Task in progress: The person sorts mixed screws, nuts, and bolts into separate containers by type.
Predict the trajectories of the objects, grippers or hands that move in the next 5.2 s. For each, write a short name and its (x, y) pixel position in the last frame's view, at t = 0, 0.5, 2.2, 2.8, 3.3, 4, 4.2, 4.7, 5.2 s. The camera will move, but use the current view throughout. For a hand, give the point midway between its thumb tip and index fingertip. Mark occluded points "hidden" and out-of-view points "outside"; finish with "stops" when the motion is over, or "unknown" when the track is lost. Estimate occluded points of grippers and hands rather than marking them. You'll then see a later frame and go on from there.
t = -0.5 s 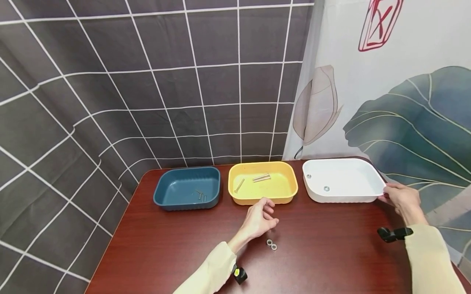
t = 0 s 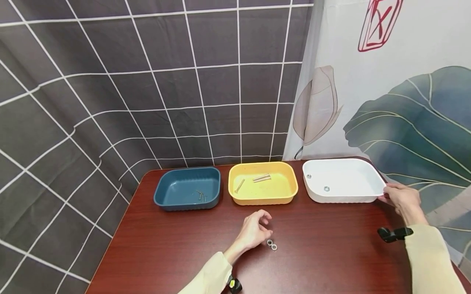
silver hex nut: (269, 243) (269, 243) (270, 235) (280, 196) (296, 184) (318, 176) (322, 174) (325, 181) (328, 188)
left hand: (274, 228) (273, 238) (274, 238) (285, 197) (303, 185) (325, 177) (328, 175) (332, 172) (320, 177)

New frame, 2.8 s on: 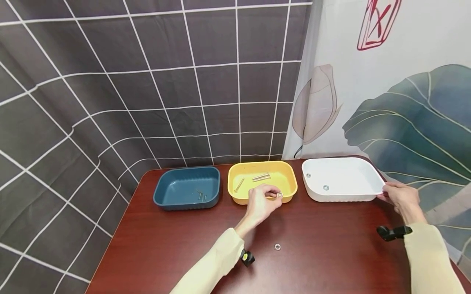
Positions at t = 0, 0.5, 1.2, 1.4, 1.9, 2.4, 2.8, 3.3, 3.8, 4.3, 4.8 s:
silver hex nut: (279, 195) (295, 183) (318, 175) (322, 173) (324, 180) (327, 187) stops
left hand: (285, 196) (302, 184) (324, 176) (328, 174) (331, 171) (319, 176) (304, 190) (289, 209) (282, 221) (282, 229) (282, 236)

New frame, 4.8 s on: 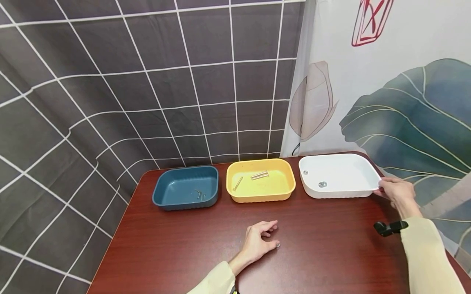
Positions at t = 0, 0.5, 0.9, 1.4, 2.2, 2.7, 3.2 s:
silver hex nut: (277, 244) (277, 244) (277, 244) (277, 243) (280, 222) (298, 194) (312, 179)
left hand: (281, 233) (281, 237) (282, 240) (282, 246) (285, 227) (303, 198) (317, 182)

